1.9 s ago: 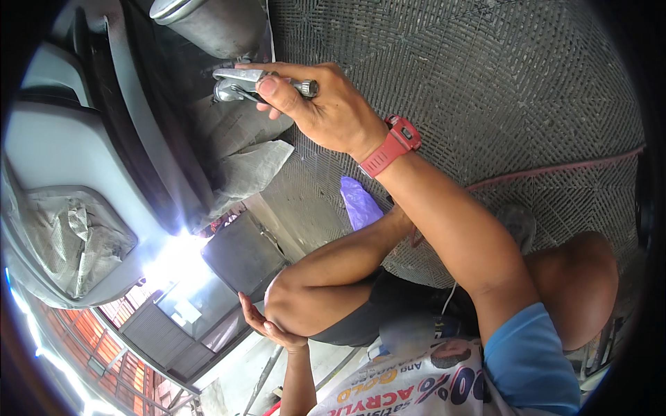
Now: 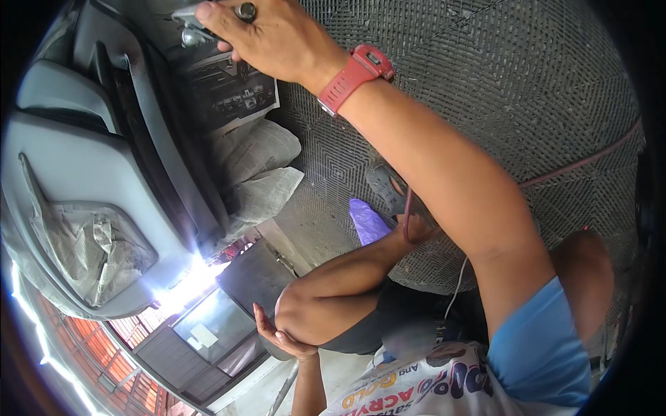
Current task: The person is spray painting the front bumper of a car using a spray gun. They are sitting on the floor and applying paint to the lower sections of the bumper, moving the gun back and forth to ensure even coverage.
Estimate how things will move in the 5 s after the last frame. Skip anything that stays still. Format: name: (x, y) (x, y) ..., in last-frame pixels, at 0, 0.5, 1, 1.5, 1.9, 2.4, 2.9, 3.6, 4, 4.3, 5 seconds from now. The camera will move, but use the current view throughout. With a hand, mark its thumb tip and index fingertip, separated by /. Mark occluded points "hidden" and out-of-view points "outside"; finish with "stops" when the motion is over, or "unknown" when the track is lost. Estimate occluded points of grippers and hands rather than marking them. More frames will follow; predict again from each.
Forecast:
silver spray gun with paint cup: (208, 19) (234, 118) (194, 50) (187, 26) (208, 149) (109, 100) (195, 256) (175, 267) (115, 185) (45, 71) hidden
left hand: (277, 335)/(258, 310) (278, 333)/(256, 305) (278, 332)/(257, 305) (277, 330)/(256, 304) (280, 330)/(257, 303) (281, 320)/(260, 298) (279, 301)/(262, 283) (282, 301)/(269, 288) (284, 304)/(272, 291) (282, 299)/(267, 287) (356, 329)/(302, 291)
right hand: (198, 17)/(196, 25) (236, 119)/(238, 126) (184, 39)/(202, 63) (179, 22)/(193, 36) (207, 153)/(220, 159) (78, 129)/(127, 79) (201, 277)/(205, 239) (172, 288)/(189, 254) (101, 206)/(124, 171) unknown

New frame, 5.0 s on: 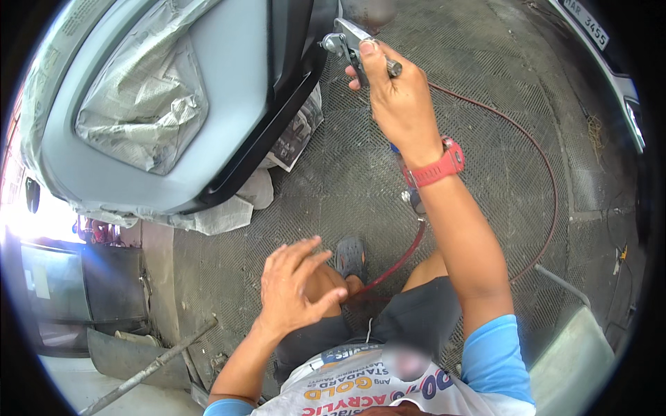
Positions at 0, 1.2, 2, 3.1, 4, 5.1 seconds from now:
silver spray gun with paint cup: (354, 44) (338, 62) outside outside outside outside
left hand: (343, 291)/(327, 256) (337, 284)/(321, 253) (369, 278)/(355, 261) (354, 381)/(339, 379) outside (471, 169)/(454, 191)
right hand: (362, 42)/(348, 50) (345, 57)/(338, 71) outside outside unknown

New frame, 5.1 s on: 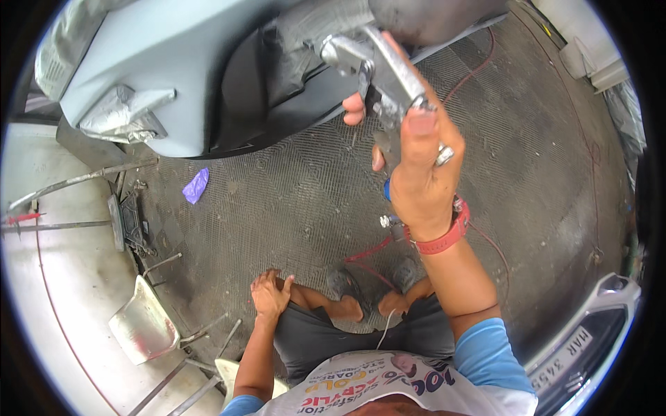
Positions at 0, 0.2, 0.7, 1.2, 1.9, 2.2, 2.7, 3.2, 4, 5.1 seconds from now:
silver spray gun with paint cup: (383, 73) (347, 126) (341, 91) (310, 108) (306, 115) (288, 119) (330, 86) (365, 95) (371, 102) (371, 108)
left hand: (295, 278)/(278, 271) (295, 243)/(279, 239) (304, 239)/(289, 231) (303, 233)/(290, 226) (305, 229)/(293, 221) (304, 228)/(293, 221) unknown
right hand: (397, 108)/(378, 52) (360, 141)/(338, 88) (358, 79)/(320, 49) (321, 99)/(290, 80) (321, 114)/(294, 109) (297, 118)/(273, 116) (349, 60)/(315, 68) (391, 67)/(344, 53) (397, 92)/(350, 95) (401, 103)/(349, 97)

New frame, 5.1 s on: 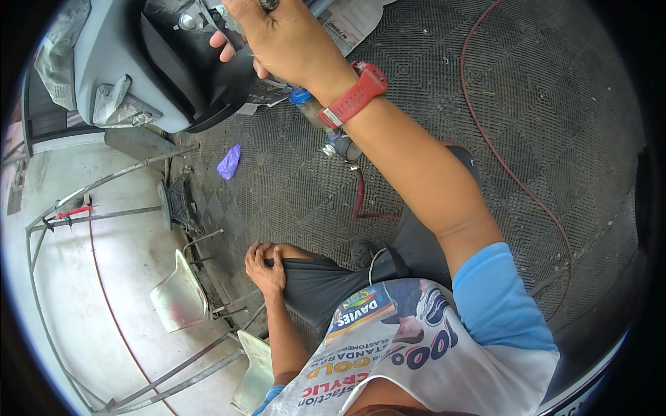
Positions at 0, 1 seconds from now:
silver spray gun with paint cup: (221, 17) (236, 93)
right hand: outside/(212, 20) (242, 108)/(237, 92)

